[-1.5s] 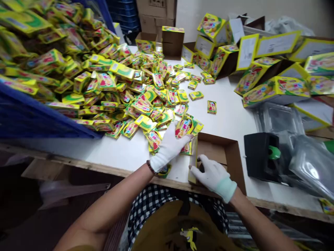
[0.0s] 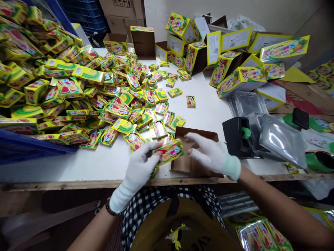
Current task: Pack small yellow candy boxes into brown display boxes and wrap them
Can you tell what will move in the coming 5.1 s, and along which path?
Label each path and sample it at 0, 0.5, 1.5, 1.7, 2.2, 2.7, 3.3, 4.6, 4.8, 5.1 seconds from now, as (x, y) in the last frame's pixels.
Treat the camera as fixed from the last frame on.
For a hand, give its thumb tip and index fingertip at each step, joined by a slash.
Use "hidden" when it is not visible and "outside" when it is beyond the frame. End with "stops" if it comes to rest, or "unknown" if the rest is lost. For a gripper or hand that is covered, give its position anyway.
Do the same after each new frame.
small yellow candy box: (170, 151) (178, 165) (177, 168) stops
small yellow candy box: (154, 171) (148, 171) (172, 156) (172, 155) (177, 154) stops
small yellow candy box: (136, 142) (136, 142) (132, 143) (134, 146) (175, 135) (175, 148) (168, 142) (174, 142) stops
small yellow candy box: hidden hidden hidden hidden hidden (130, 152) (129, 143) (199, 162) (197, 165) (195, 169)
small yellow candy box: hidden hidden hidden hidden hidden hidden (140, 154) (140, 154) (138, 154) (147, 147)
left hand: (164, 152)/(163, 145) (139, 168)/(144, 166) (137, 142)/(123, 132) (132, 139)/(123, 133) (155, 143)/(151, 134) (163, 151)/(166, 139) (124, 149)/(130, 146) (148, 155)/(136, 143) (141, 159)/(132, 148) (148, 156)/(135, 139)
right hand: (185, 153)/(181, 140) (184, 162)/(181, 160) (180, 151)/(176, 149) (177, 152)/(174, 152) (181, 134)/(180, 130) (187, 140)/(181, 137) (177, 146)/(172, 144) (193, 158)/(193, 155) unknown

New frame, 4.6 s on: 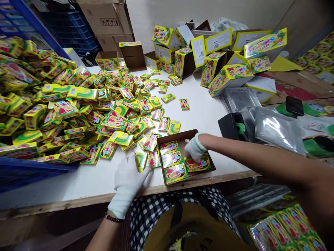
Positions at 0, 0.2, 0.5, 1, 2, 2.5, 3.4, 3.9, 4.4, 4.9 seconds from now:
open brown display box: (185, 158) (185, 158) (185, 158) (185, 158) (185, 158) (185, 158) (192, 157) (192, 158) stops
small yellow candy box: (197, 163) (196, 167) (195, 171) (199, 171) stops
small yellow candy box: (140, 161) (138, 163) (144, 156) (184, 147) (193, 156) stops
small yellow candy box: (150, 142) (150, 142) (150, 142) (158, 142) (179, 142) (180, 141) (193, 143) (194, 143) (195, 144) (197, 144)
left hand: (148, 163)/(135, 152) (142, 168)/(132, 157) (145, 164)/(132, 149) (169, 150)/(163, 137) (177, 154)/(168, 137) (176, 151)/(170, 134) (186, 183)/(188, 184) (185, 186)/(189, 186) (186, 158)/(184, 155) (183, 158)/(182, 148)

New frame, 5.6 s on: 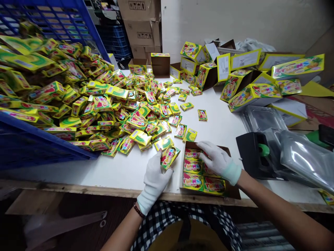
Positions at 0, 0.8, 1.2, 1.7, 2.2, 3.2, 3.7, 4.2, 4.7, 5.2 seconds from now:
stack of yellow candy boxes: (169, 157) (172, 137) (169, 139) (156, 136) (150, 154) (154, 166) (196, 181) (195, 183) (197, 186) (197, 186)
stack of yellow candy boxes: hidden hidden hidden hidden hidden (170, 144) (170, 144) (172, 143) (175, 130) (162, 149)
left hand: (169, 166)/(162, 150) (162, 140)/(166, 131) (138, 144)/(142, 135) (135, 129)/(134, 129) (135, 149)/(138, 144) (123, 164)/(137, 153) (178, 171)/(182, 160) (172, 154)/(172, 144) (159, 135)/(156, 125) (150, 148)/(155, 138)
right hand: (200, 153)/(194, 144) (170, 139)/(170, 135) (165, 142)/(166, 139) (152, 137)/(153, 130) (147, 162)/(148, 148) (160, 179)/(155, 152) (193, 175)/(191, 177) (191, 175)/(190, 176) (173, 132)/(173, 132) (160, 144)/(163, 143)

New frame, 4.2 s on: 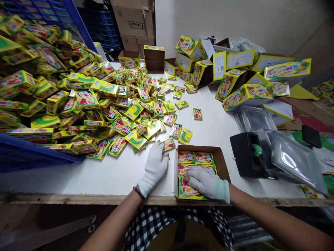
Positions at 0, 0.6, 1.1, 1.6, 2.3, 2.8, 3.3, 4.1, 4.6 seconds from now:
stack of yellow candy boxes: (167, 145) (171, 132) (156, 152) (148, 154) (138, 157) (135, 170) (139, 169) (188, 165) (188, 169)
left hand: (167, 157)/(167, 145) (154, 137)/(150, 126) (144, 152)/(149, 141) (131, 146)/(137, 138) (128, 160)/(124, 157) (128, 160)/(131, 150) (121, 162)/(133, 151) (180, 170)/(177, 158) (146, 150)/(138, 137)
right hand: (187, 180)/(186, 180) (170, 134)/(169, 134) (155, 149)/(158, 146) unknown

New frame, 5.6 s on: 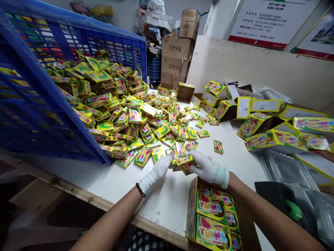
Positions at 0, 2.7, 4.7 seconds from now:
stack of yellow candy boxes: (183, 163) (158, 177) (204, 179)
right hand: (190, 166)/(187, 162) (159, 189)/(157, 164) (207, 190)/(206, 176)

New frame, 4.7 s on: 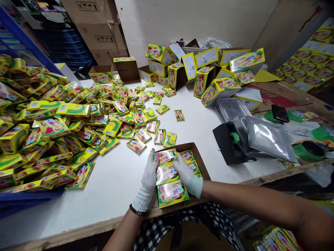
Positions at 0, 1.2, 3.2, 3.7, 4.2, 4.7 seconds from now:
small yellow candy box: (170, 139) (185, 141) hidden hidden hidden hidden
small yellow candy box: (160, 137) (160, 137) (161, 135) (161, 135) (160, 134) (181, 154)
small yellow candy box: (137, 146) (137, 146) hidden hidden (183, 171) (184, 171)
left hand: (158, 157)/(155, 148) (172, 200)/(184, 189) (167, 136)/(157, 132) unknown
right hand: (169, 164)/(168, 152) (190, 143)/(187, 139) unknown

